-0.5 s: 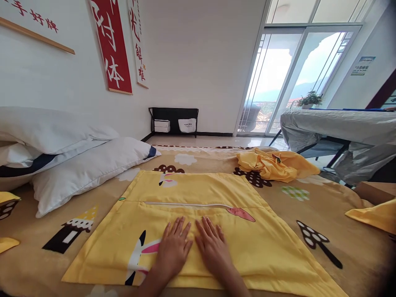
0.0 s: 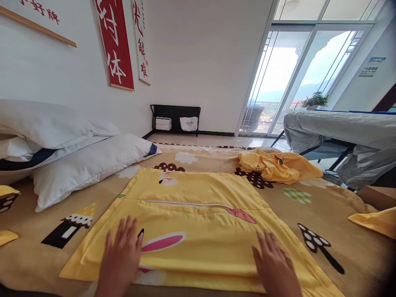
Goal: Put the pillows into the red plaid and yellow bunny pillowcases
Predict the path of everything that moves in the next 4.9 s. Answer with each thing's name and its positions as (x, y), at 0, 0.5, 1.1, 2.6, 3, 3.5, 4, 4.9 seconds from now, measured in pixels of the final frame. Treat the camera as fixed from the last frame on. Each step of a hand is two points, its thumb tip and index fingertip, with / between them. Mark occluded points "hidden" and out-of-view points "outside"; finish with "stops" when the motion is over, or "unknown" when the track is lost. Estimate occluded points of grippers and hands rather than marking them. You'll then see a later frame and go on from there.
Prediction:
left hand: (141, 239)/(140, 224) (118, 236)/(116, 219) (192, 234)/(193, 219) (159, 228)/(155, 213) (120, 235)/(121, 218) (181, 187)/(180, 181) (169, 179)/(170, 173) (168, 178)/(170, 172)
right hand: (253, 251)/(253, 237) (269, 253)/(268, 240) (195, 235)/(194, 220) (222, 233)/(225, 218) (256, 235)/(258, 223) (195, 189)/(195, 183) (217, 182)/(216, 178) (213, 180)/(213, 176)

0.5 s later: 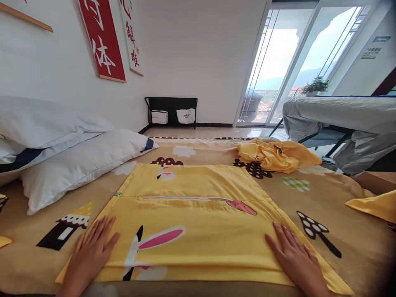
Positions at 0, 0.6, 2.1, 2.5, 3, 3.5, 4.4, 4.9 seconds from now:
left hand: (116, 234)/(113, 217) (191, 229)/(192, 213) (157, 224)/(154, 209) (117, 233)/(118, 215) (179, 181)/(178, 175) (166, 173)/(167, 167) (165, 173)/(168, 166) (175, 172)/(174, 166)
right hand: (267, 242)/(266, 229) (195, 229)/(193, 214) (221, 225)/(224, 210) (254, 225)/(256, 214) (193, 183)/(193, 177) (215, 175)/(215, 170) (211, 173)/(212, 169) (208, 173)/(209, 168)

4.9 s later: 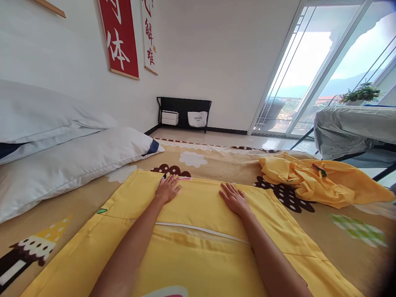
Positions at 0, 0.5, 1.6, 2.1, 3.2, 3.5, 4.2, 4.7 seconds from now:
left hand: (180, 185)/(179, 177) (150, 179)/(146, 171) (185, 195)/(186, 186) (145, 178)/(143, 170) (140, 177)/(140, 171) (122, 223)/(129, 206) (199, 226)/(203, 209) (199, 226)/(205, 212)
right hand: (222, 192)/(223, 184) (253, 197)/(256, 190) (201, 200)/(199, 191) (255, 196)/(258, 189) (266, 203)/(268, 194) (290, 253)/(277, 230) (186, 270)/(182, 253) (188, 277)/(182, 276)

